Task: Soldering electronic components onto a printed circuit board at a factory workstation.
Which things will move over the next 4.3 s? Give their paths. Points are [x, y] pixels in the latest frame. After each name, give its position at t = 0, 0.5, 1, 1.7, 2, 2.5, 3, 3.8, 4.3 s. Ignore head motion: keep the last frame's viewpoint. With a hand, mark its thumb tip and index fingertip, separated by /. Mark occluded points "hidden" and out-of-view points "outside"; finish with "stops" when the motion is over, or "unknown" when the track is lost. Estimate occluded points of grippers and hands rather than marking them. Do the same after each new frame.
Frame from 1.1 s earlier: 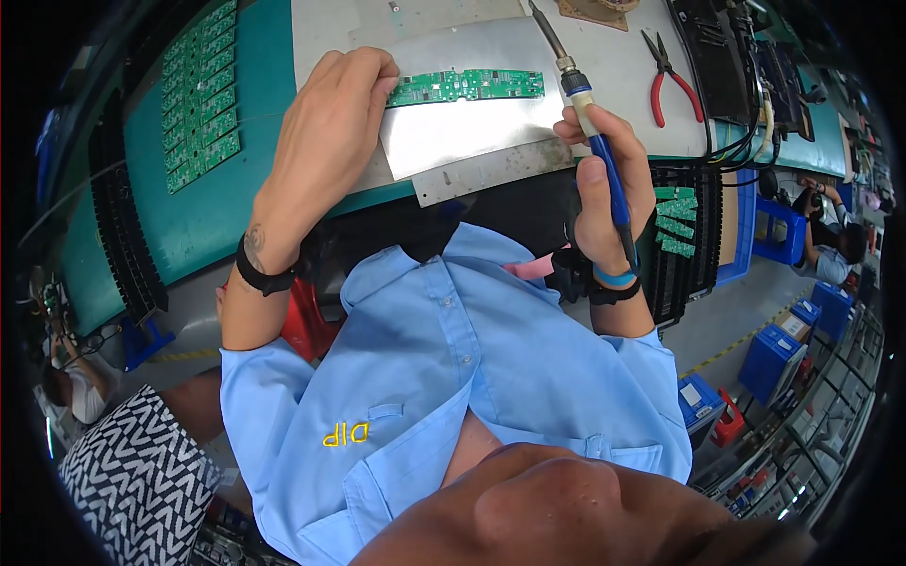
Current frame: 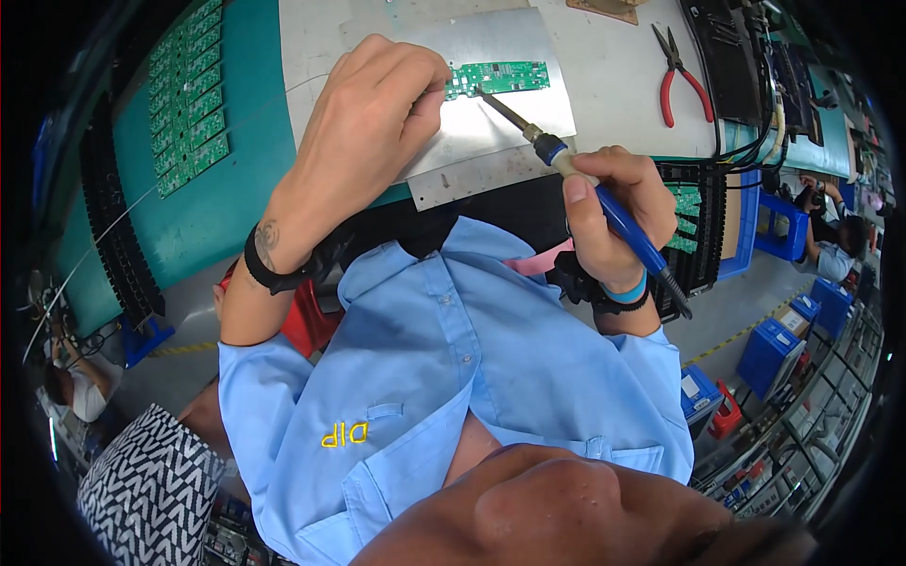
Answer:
blue-handled soldering iron: [578, 174] [569, 168] [565, 167] [563, 166] [562, 168] [565, 173] [569, 175] [561, 151] [558, 150]
long thin solder wire: [212, 134] [215, 109] [213, 129] [213, 135] [212, 150] [212, 123] [211, 147] [210, 161] [210, 138]
right hand: [571, 178]/[582, 158] [563, 172]/[575, 155] [557, 166]/[568, 153] [555, 168]/[567, 154] [555, 170]/[567, 155] [556, 172]/[569, 161] [561, 176]/[574, 162] [551, 151]/[562, 137] [549, 151]/[560, 137]

